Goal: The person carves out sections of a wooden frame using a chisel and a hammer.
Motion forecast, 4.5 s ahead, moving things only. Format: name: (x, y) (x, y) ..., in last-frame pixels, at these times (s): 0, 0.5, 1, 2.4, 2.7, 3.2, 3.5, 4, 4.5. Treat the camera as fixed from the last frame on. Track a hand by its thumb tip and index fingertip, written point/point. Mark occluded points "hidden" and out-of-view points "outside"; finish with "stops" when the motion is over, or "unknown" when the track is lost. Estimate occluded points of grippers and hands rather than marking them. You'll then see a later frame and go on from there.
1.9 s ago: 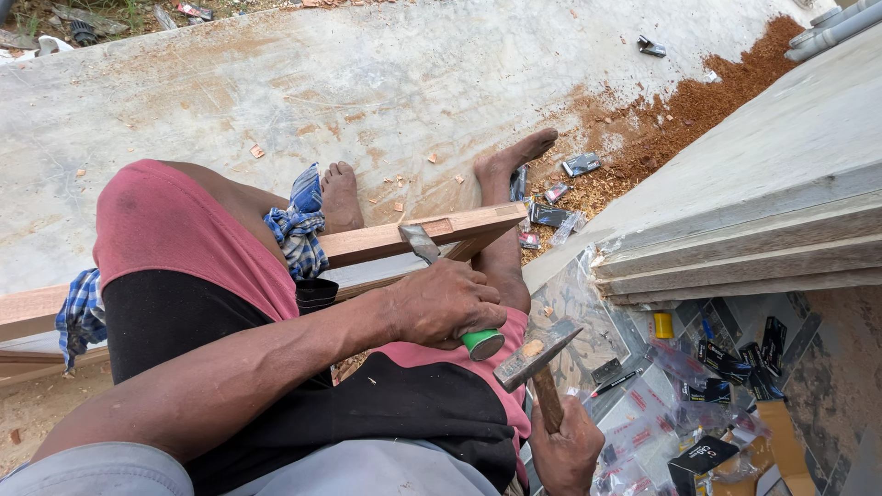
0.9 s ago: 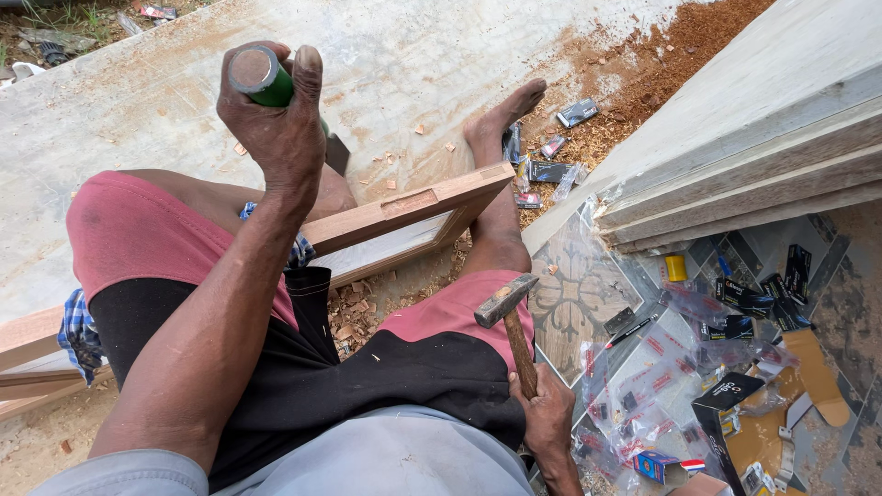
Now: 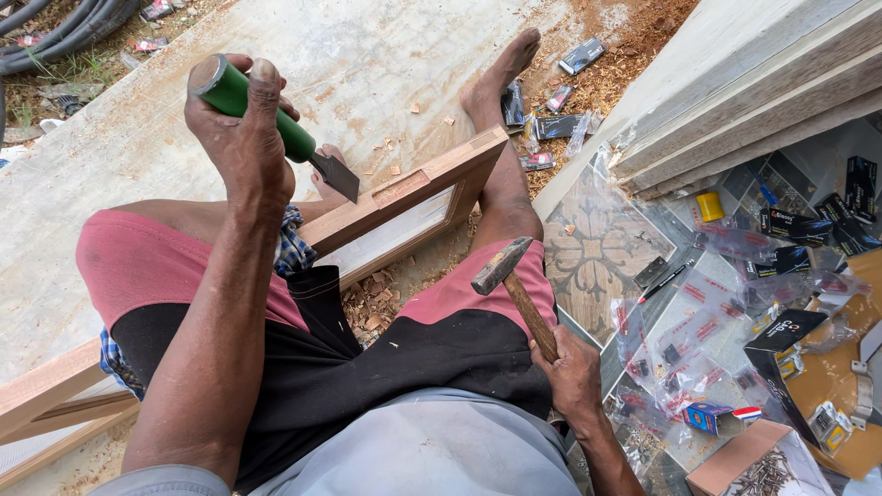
green-handled chisel: (283, 134) (383, 119) (455, 134) stops
wooden-handled hammer: (535, 320) (526, 319) (525, 319) (705, 147) (566, 145) (583, 146) (569, 154) (627, 168) (573, 169)
left hand: (274, 72)/(249, 60) (421, 102)/(407, 68) (499, 117)/(502, 83) (509, 109)/(500, 86) (503, 109)/(499, 85) (500, 111)/(501, 91) (501, 113)/(504, 90) (500, 115)/(500, 92) (503, 121)/(510, 95)
right hand: (530, 344)/(547, 346) (529, 347)/(540, 343) (527, 348)/(540, 345) (659, 157)/(675, 162) (569, 194)/(594, 182) (576, 186)/(594, 184) (568, 194)/(583, 188) (590, 184)/(602, 185) (574, 209)/(586, 204)

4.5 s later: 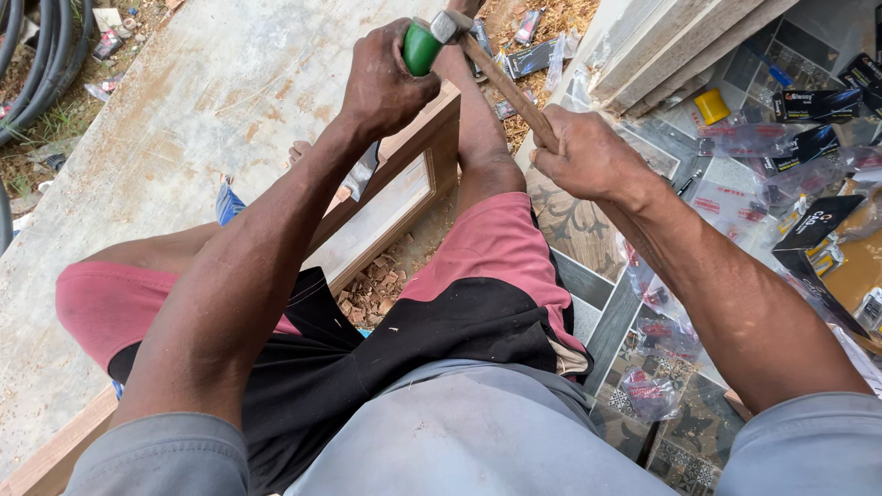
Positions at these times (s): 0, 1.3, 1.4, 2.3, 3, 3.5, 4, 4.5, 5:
green-handled chisel: (390, 107) (391, 119) (392, 121) (275, 103) (321, 136) (328, 133) (269, 129) (230, 203) (179, 194)
wooden-handled hammer: (524, 107) (531, 126) (561, 130) (503, 224) (502, 215) (686, 47) (556, 139) (558, 292) (597, 265)
left hand: (432, 77)/(430, 46) (432, 92)/(429, 71) (432, 95)/(428, 71) (306, 49)/(290, 45) (354, 106)/(338, 99) (361, 108)/(345, 93) (305, 84)/(281, 80) (286, 87)/(269, 80) (88, 166)/(87, 163)
right hand: (536, 151)/(548, 142) (541, 162)/(553, 153) (538, 160)/(545, 154) (510, 259)/(524, 252) (517, 249)/(527, 243) (629, 49)/(647, 50) (540, 180)/(560, 167) (555, 329)/(576, 319) (576, 282)/(592, 275)

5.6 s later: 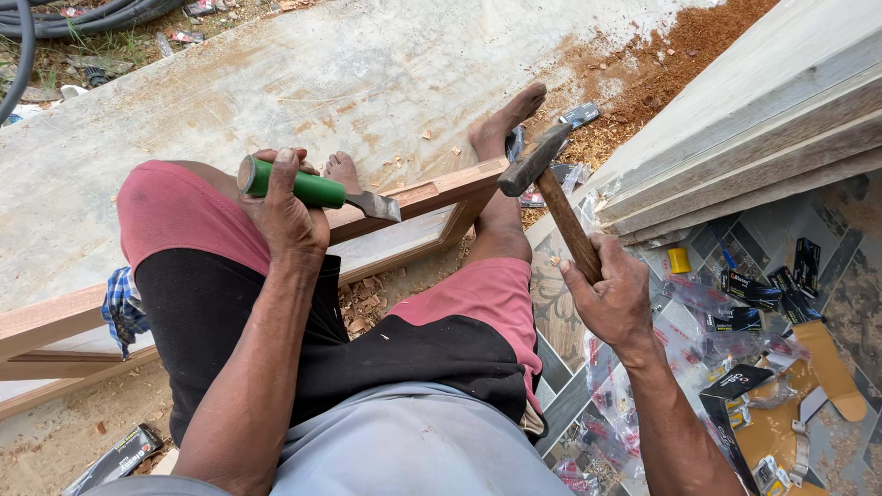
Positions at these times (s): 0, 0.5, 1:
green-handled chisel: (321, 192) (329, 204) (336, 208)
wooden-handled hammer: (569, 227) (512, 185) (341, 124)
left hand: (291, 157)/(275, 158) (306, 176)/(295, 176) (329, 179)/(319, 188)
right hand: (564, 262)/(584, 245) (523, 221)/(536, 191) (410, 176)/(333, 130)

